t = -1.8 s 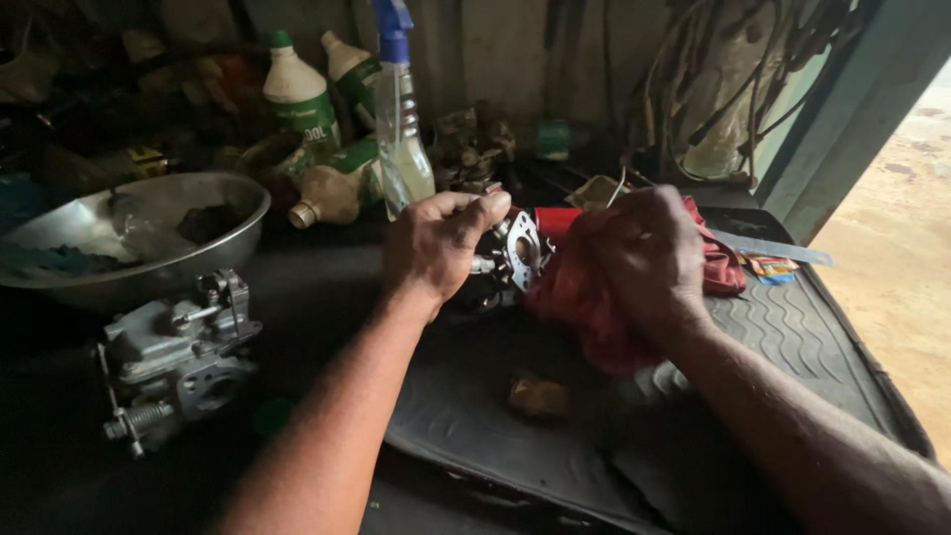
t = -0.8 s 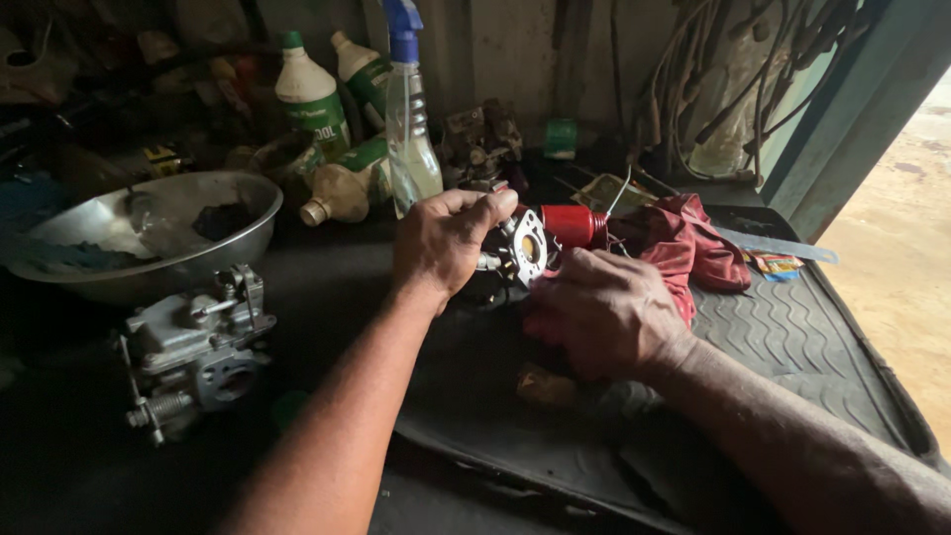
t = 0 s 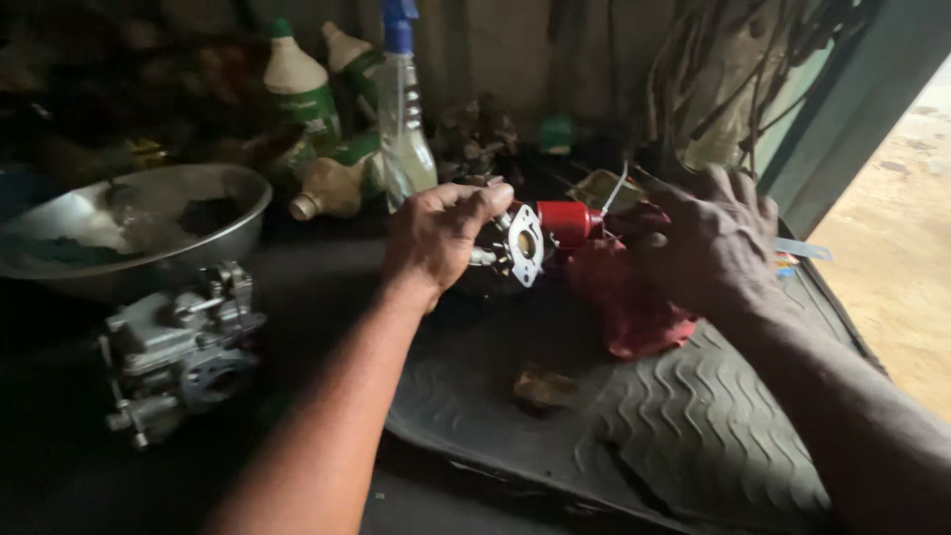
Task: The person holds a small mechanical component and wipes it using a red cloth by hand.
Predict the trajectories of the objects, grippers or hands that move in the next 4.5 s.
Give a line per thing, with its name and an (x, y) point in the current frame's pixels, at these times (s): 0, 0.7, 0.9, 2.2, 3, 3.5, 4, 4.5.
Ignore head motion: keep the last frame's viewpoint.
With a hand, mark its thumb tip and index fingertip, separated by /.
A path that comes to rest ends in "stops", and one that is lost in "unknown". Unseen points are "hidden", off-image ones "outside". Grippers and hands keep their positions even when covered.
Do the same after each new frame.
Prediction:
red cloth: (642, 285) (699, 255) stops
small brown piece of sandpaper: (544, 388) (537, 316) (536, 299) (542, 268) (552, 258) (558, 252) (538, 253) (538, 253)
right hand: (636, 240)/(636, 179) (541, 384)/(541, 360) (561, 295)/(535, 281) (556, 274)/(545, 249) (560, 293)/(535, 256) (566, 237)/(569, 229) (559, 259)/(539, 231) (559, 244)/(543, 239)

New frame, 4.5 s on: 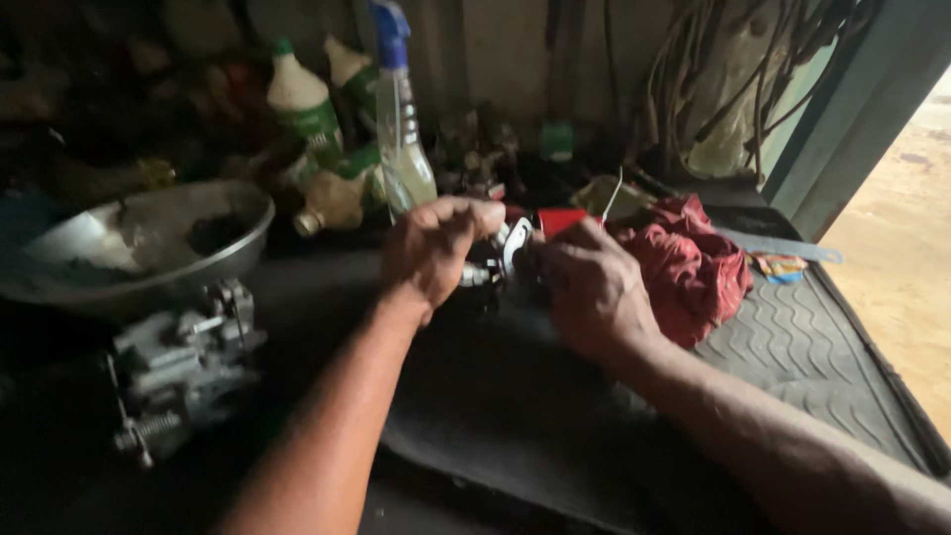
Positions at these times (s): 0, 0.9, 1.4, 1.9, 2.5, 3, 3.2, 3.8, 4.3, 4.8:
small brown piece of sandpaper: (528, 263) (526, 264) (524, 259) (568, 240) (563, 248) (562, 246) (551, 241) (522, 243) hidden hidden
left hand: (482, 204)/(497, 209) (486, 211)/(497, 212) (481, 208)/(492, 213) (487, 215)/(494, 219) (490, 214)/(497, 219) (492, 208)/(498, 215) (489, 207)/(496, 214) (499, 214)/(504, 218) stops
right hand: (549, 253)/(534, 249) (546, 256)/(537, 251) (555, 274)/(531, 259) (593, 244)/(581, 230) (576, 256)/(565, 245) (578, 249)/(562, 237) (559, 240)/(559, 234) (551, 252)/(522, 228) (554, 289)/(517, 262) (542, 296)/(521, 273)

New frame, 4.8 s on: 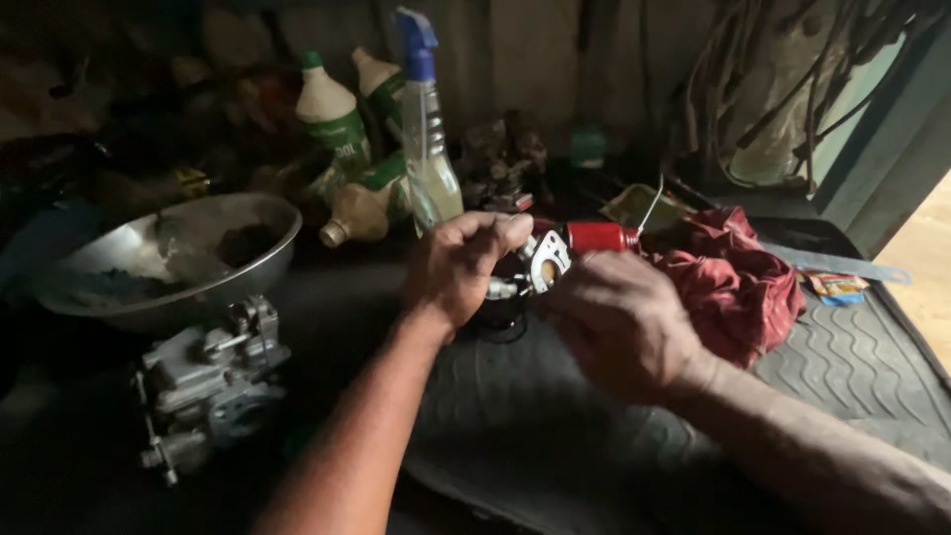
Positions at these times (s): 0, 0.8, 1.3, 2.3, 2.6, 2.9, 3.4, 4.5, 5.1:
small brown piece of sandpaper: hidden (537, 293) (547, 311) (551, 334) (602, 281) (610, 272) (602, 279) (605, 268) (590, 279)
right hand: (565, 318)/(543, 294) (554, 311)/(539, 292) (565, 328)/(538, 309) (561, 345)/(544, 335) (607, 285)/(618, 276) (603, 277)/(625, 246) (599, 286)/(609, 280) (614, 277)/(603, 253) (603, 282)/(599, 271)

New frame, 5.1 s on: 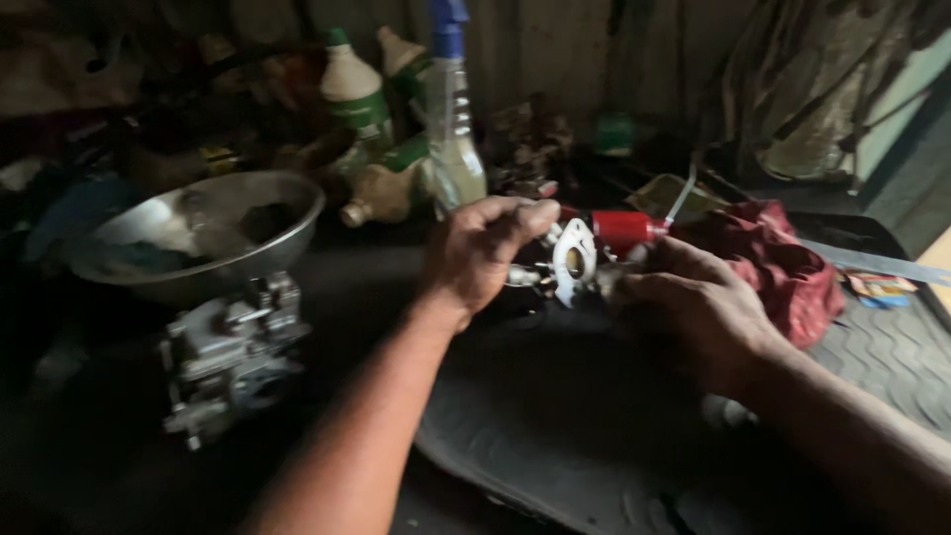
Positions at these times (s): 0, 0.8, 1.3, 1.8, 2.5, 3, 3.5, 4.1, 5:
small brown piece of sandpaper: (621, 273) (623, 282) (598, 287) (586, 290) (576, 290) (578, 293) (581, 296) (594, 294) (612, 292)
right hand: (634, 277)/(630, 265) (617, 293)/(605, 257) (580, 293)/(591, 283) (578, 309)/(596, 292) (576, 293)/(593, 272) (576, 304)/(590, 277) (580, 298)/(597, 270) (654, 259)/(651, 227) (619, 294)/(614, 287)

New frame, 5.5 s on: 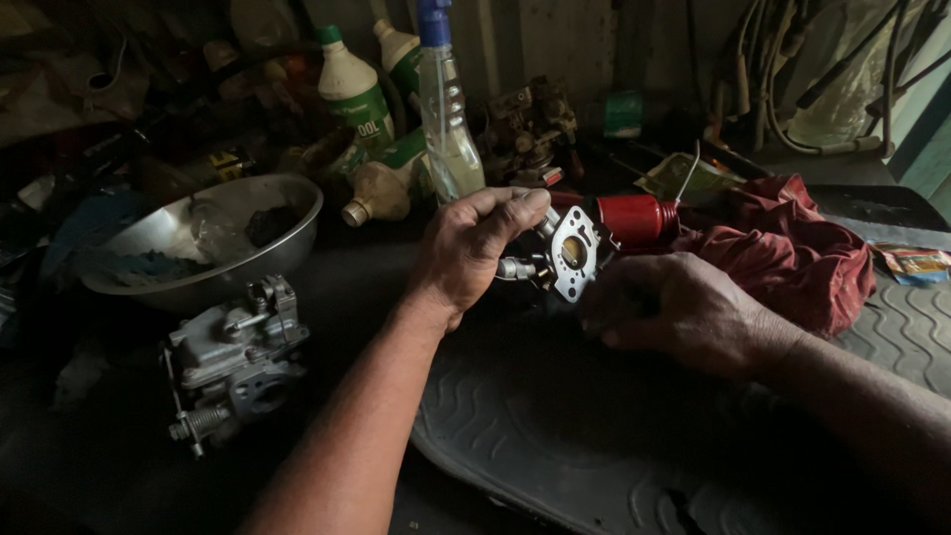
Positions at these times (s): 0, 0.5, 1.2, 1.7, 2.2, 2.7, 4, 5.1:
small brown piece of sandpaper: (599, 317) hidden hidden hidden (559, 349) (577, 323) (568, 287) (590, 276)
right hand: (602, 337)/(582, 299) (585, 377)/(576, 347) (564, 408)/(545, 390) (555, 427)/(530, 400) (583, 308)/(555, 316) (572, 340)/(561, 335) (578, 316)/(558, 286) (595, 285)/(592, 257)

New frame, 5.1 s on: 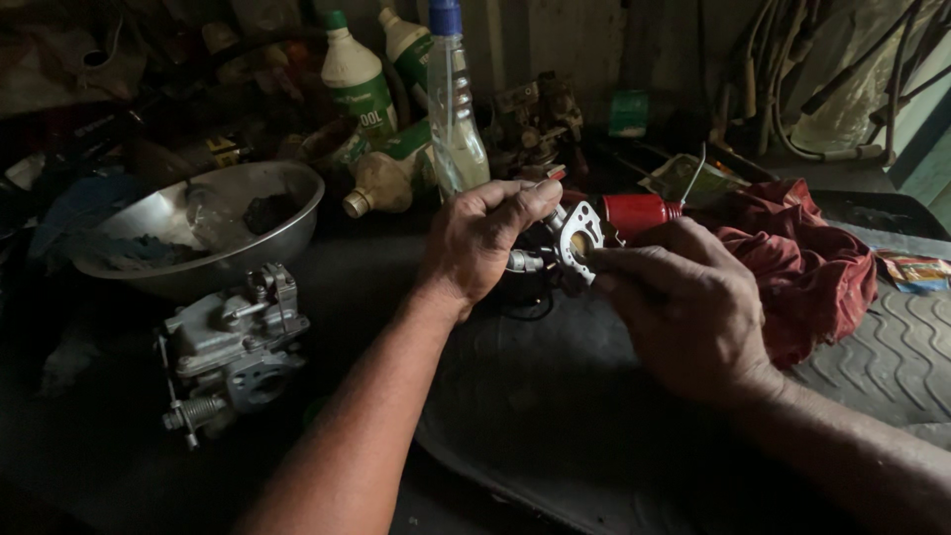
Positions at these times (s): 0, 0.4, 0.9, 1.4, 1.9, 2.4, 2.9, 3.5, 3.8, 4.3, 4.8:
small brown piece of sandpaper: (599, 273) (574, 285) (570, 282) (581, 276) hidden hidden hidden hidden hidden hidden hidden
left hand: (543, 190)/(555, 190) (542, 193)/(556, 193) (538, 186)/(552, 187) (548, 193)/(557, 189) (351, 193)/(356, 186) (293, 271)/(287, 262) (281, 257)/(264, 250) (274, 257)/(247, 243) (296, 240)/(257, 221) (531, 168)/(487, 115) (539, 167)/(539, 163)
right hand: (604, 282)/(602, 254) (575, 314)/(570, 284) (577, 302)/(569, 278) (575, 313)/(582, 288) (590, 319)/(586, 290) (581, 308)/(585, 276) (583, 310)/(586, 277) (591, 310)/(584, 267) (588, 311)/(581, 272) (593, 301)/(592, 277) (585, 314)/(575, 289)

